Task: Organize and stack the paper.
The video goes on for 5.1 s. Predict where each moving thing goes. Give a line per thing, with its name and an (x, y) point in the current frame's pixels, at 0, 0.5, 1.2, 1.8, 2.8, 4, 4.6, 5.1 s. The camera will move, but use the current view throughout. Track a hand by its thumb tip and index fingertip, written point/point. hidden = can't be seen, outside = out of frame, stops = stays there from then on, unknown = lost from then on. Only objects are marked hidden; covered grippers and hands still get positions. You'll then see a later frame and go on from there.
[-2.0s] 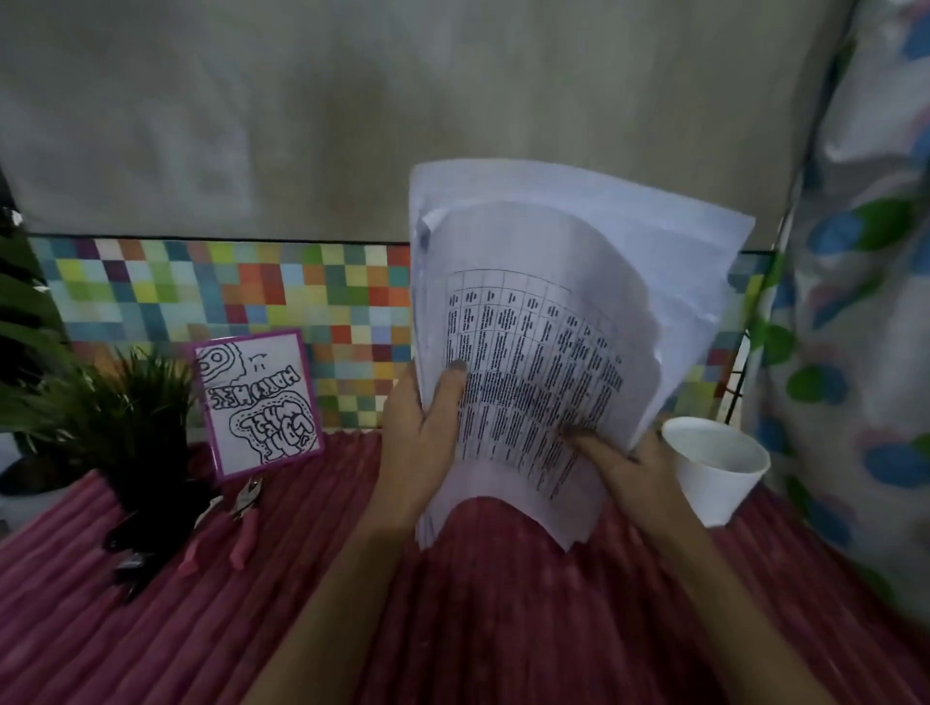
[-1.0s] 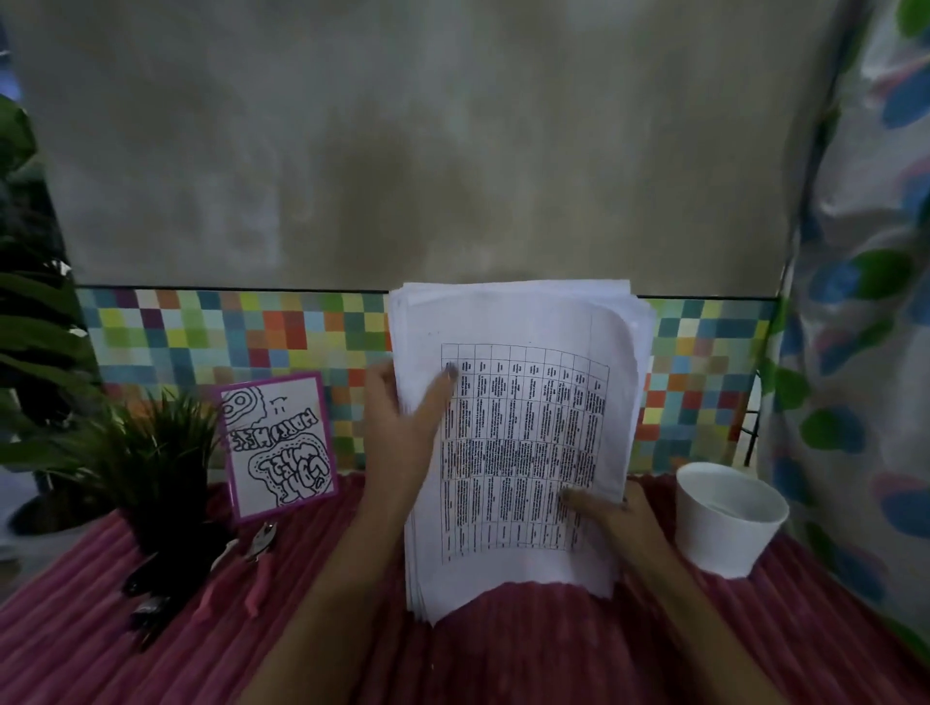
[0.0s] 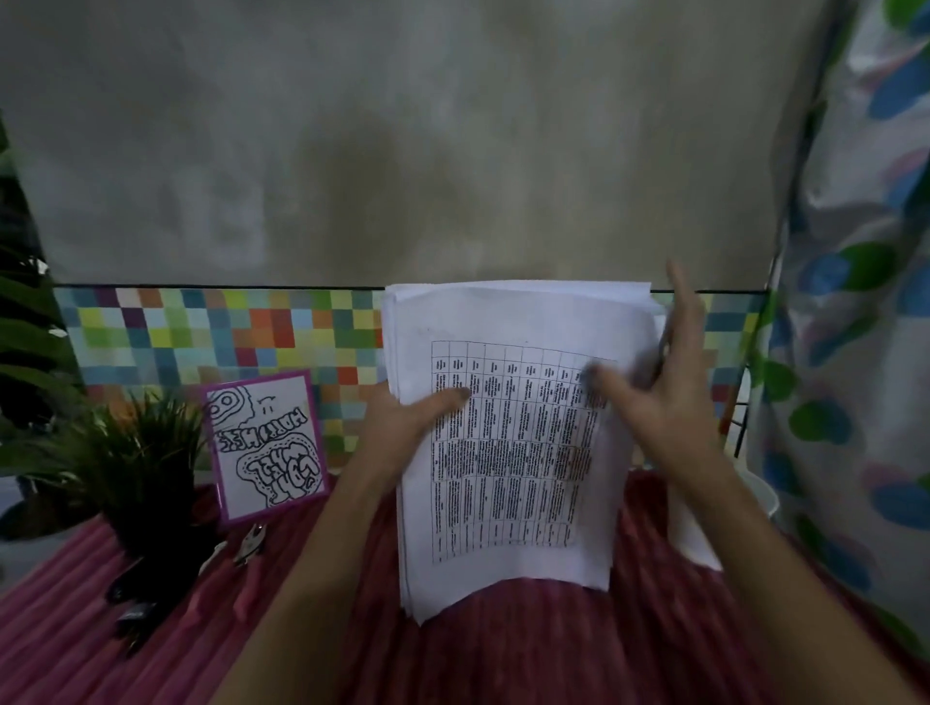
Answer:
stack of printed paper: (511, 443) (514, 447) (511, 454) (527, 445) (514, 588) (523, 461) (525, 468) (525, 444)
left hand: (481, 392)/(445, 376) (466, 387)/(459, 379) (455, 396)/(456, 393) (479, 488)/(473, 472) (459, 503)/(459, 485) (415, 276)/(435, 280) (479, 389)/(477, 387) (469, 417)/(462, 418)
right hand: (586, 365)/(651, 270) (603, 314)/(592, 266) (580, 423)/(575, 401) (597, 481)/(584, 463) (596, 464)/(595, 403) (602, 349)/(590, 334) (604, 369)/(597, 353) (591, 433)/(584, 427)

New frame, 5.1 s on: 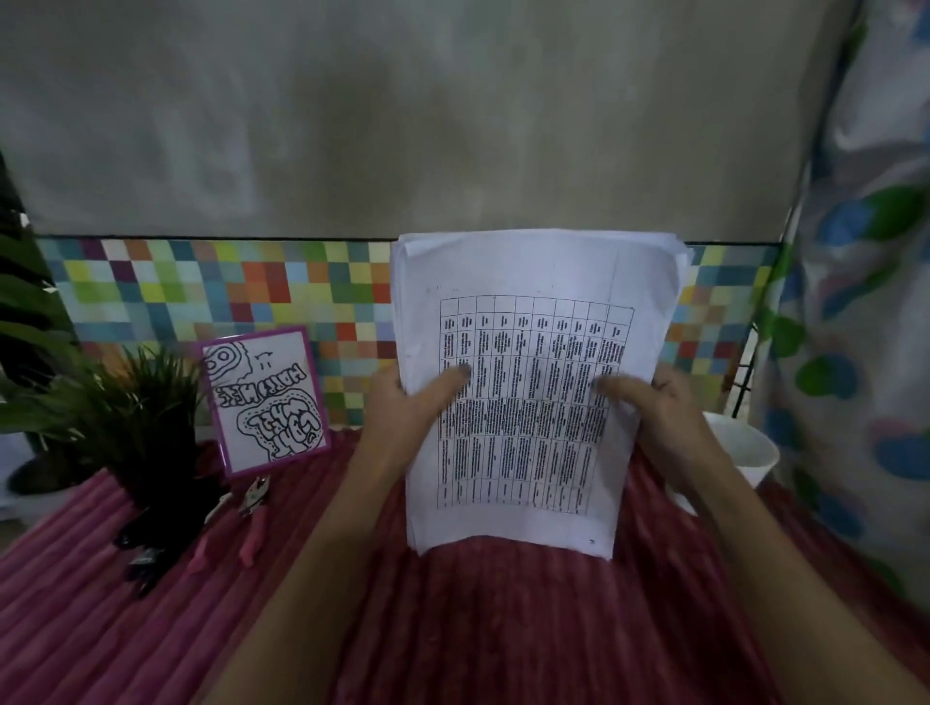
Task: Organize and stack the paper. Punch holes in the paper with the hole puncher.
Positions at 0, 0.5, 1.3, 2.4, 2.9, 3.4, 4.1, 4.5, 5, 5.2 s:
stack of printed paper: (526, 395) (525, 388) (514, 565) hidden (511, 532) (499, 529) (499, 539) hidden hidden hidden
pink-handled hole puncher: (238, 523) (238, 523) (238, 523) (231, 544) (369, 376) (492, 443) (490, 437) (485, 433) (494, 435) (566, 427)
left hand: (469, 369)/(461, 369) (473, 425)/(459, 405) (461, 560)/(449, 546) unknown
right hand: (594, 386)/(587, 379) (577, 435)/(577, 414) (581, 576)/(571, 543) (256, 526)/(197, 508) (345, 387)/(363, 357) (502, 397)/(460, 421) (500, 389)/(460, 416) (459, 388)/(451, 389) (471, 409)/(468, 412) (557, 375)/(548, 405)

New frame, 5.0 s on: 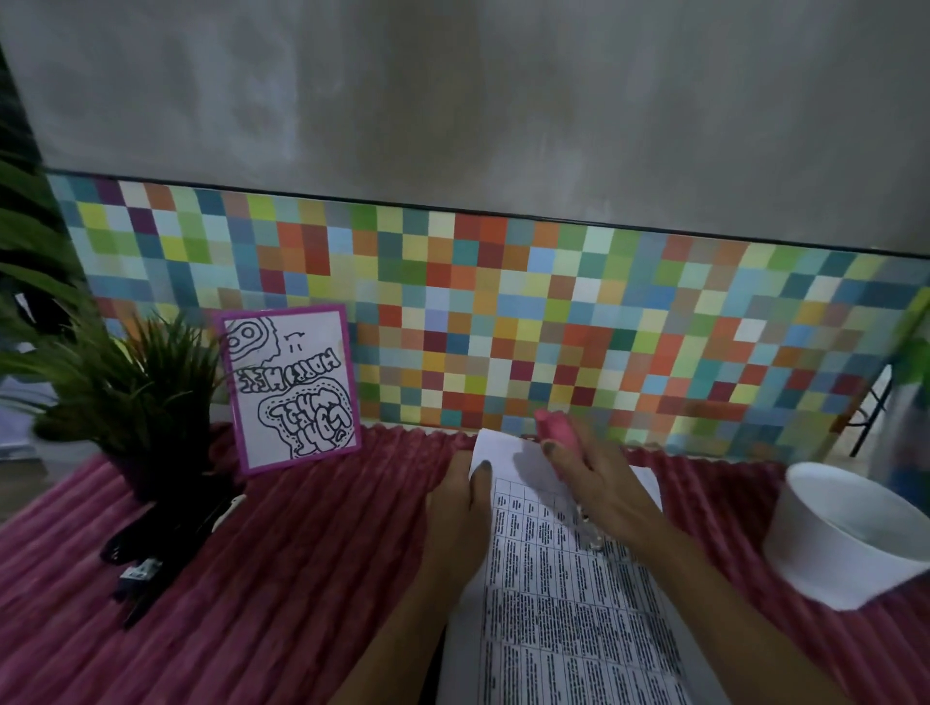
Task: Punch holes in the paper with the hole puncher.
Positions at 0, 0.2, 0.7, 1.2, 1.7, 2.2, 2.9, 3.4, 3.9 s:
pink-handled hole puncher: (570, 472) (658, 469) (551, 383) (518, 379) (519, 378) (520, 368) (519, 376) (524, 378) (529, 371)
left hand: (487, 463)/(497, 467) (479, 464)/(491, 461) (484, 467)/(484, 491) (487, 464)/(493, 485) (484, 463)/(499, 460) (484, 464)/(502, 458) (485, 464)/(500, 464) (483, 464)/(500, 446) (482, 461)/(496, 440)
right hand: (548, 438)/(535, 435) (657, 404)/(632, 435) (567, 326)/(532, 323) (549, 320)/(513, 326) (547, 312)/(508, 325) (525, 317)/(521, 337) (526, 317)/(525, 321) (538, 315)/(521, 318) (538, 341)/(524, 316)

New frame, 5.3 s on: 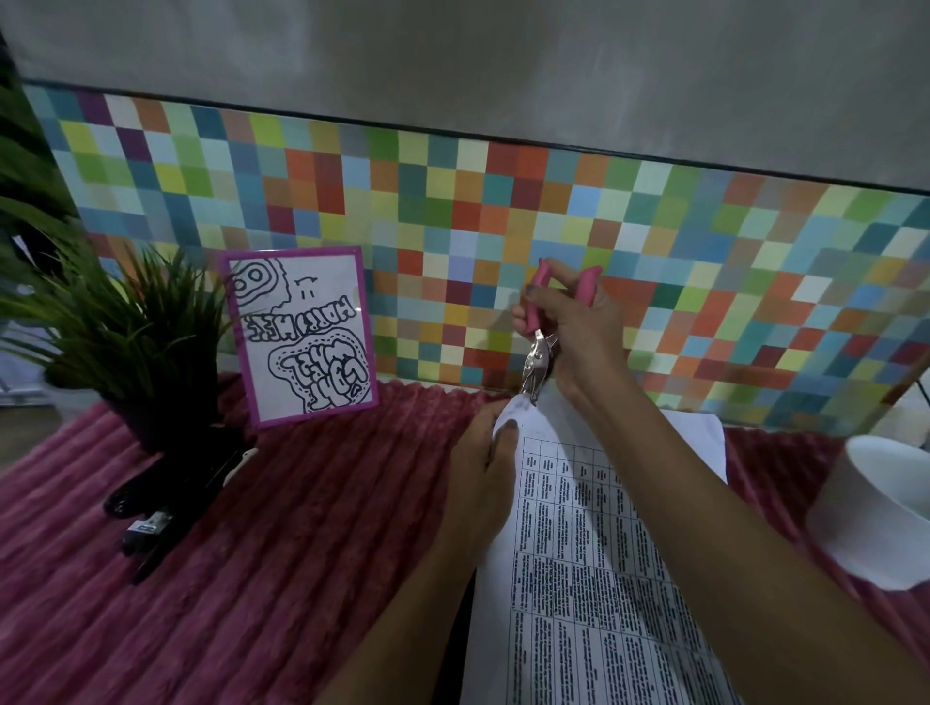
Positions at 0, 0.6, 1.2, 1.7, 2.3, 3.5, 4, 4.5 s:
thin batch of printed sheets: (589, 560) (591, 560) (590, 562) (590, 563) (594, 565) (590, 572) (591, 579) (588, 570)
pink-handled hole puncher: (546, 329) (560, 332) (551, 332) (539, 334) (535, 340) (532, 344) (535, 348) (539, 352)
left hand: (507, 422)/(522, 391) (507, 425)/(527, 414) (511, 424)/(535, 413) (512, 424)/(538, 406) (513, 428)/(536, 423) (507, 419)/(508, 453) (510, 418)/(512, 457) (498, 417)/(495, 453)
right hand: (524, 292)/(540, 262) (549, 293)/(556, 266) (541, 295)/(567, 266) (533, 272)/(528, 269) (554, 251)/(522, 286) (549, 258)/(521, 300) (539, 272)/(515, 299) (531, 289)/(518, 298)

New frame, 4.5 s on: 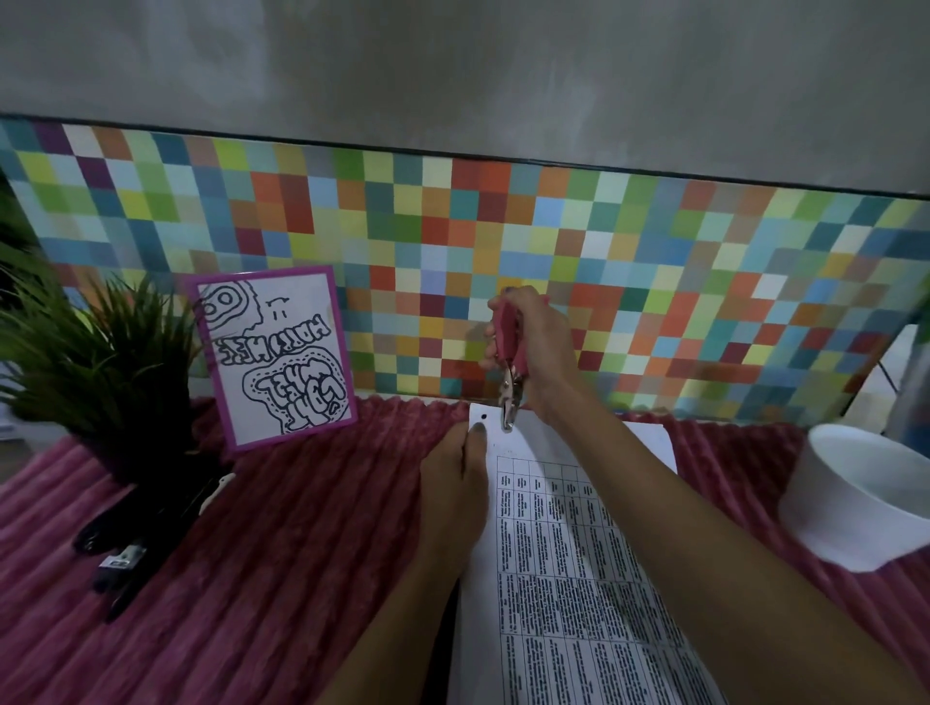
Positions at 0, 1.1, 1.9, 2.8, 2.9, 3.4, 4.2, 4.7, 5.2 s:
thin batch of printed sheets: (570, 574) (590, 581) (587, 574) (580, 581) (578, 581) stops
pink-handled hole puncher: (511, 360) (568, 360) (576, 355) (567, 370) (577, 366) (641, 368) (640, 371) stops
left hand: (476, 427)/(473, 463) (478, 426)/(475, 460) (527, 424)/(521, 419) (533, 430)/(502, 446) (522, 432)/(503, 460) (524, 435)/(504, 458) (523, 435)/(501, 465) (521, 433)/(503, 462) (515, 438)/(494, 464)
right hand: (501, 299)/(488, 309) (570, 296)/(550, 313) (587, 291)/(576, 307) (561, 303)/(536, 327) (574, 301)/(553, 315) (639, 298)/(619, 326) (647, 300)/(622, 328) (651, 304)/(629, 328) (631, 311)/(593, 321)

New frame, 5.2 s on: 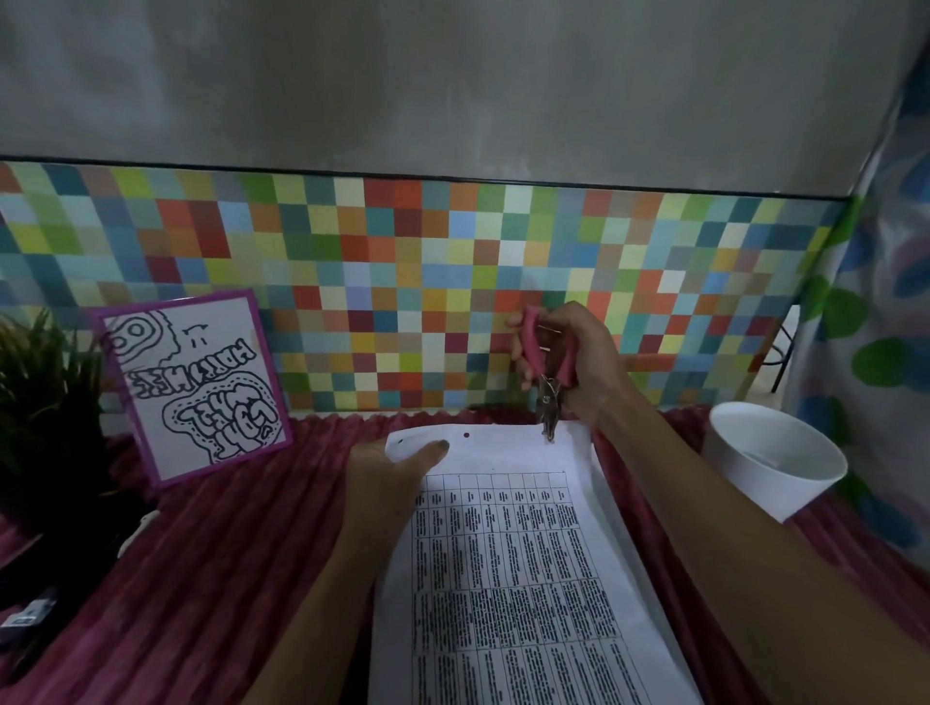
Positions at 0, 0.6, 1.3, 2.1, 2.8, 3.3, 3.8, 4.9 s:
stack of printed paper: hidden hidden hidden (559, 587) (559, 587) (559, 587) (559, 587) (521, 593)
thin batch of printed sheets: (509, 581) (504, 578) (511, 551) (526, 561) (541, 545) (391, 547) (238, 647) (226, 593)
pink-handled hole puncher: (549, 372) (567, 372) (555, 361) (566, 358) (645, 412) (553, 440) (357, 456) (484, 443)
left hand: (445, 444)/(426, 472) (448, 448)/(433, 486) (543, 406)/(543, 397) (523, 417)/(521, 420) (459, 394)/(398, 381) (293, 509)/(316, 486) (129, 581)/(141, 538) (423, 457)/(431, 458)
right hand: (541, 314)/(508, 326) (572, 314)/(550, 328) (563, 295)/(541, 315) (564, 286)/(545, 308) (585, 427)/(585, 405) (503, 416)/(504, 412) (372, 491)/(365, 491) (481, 453)/(479, 446)

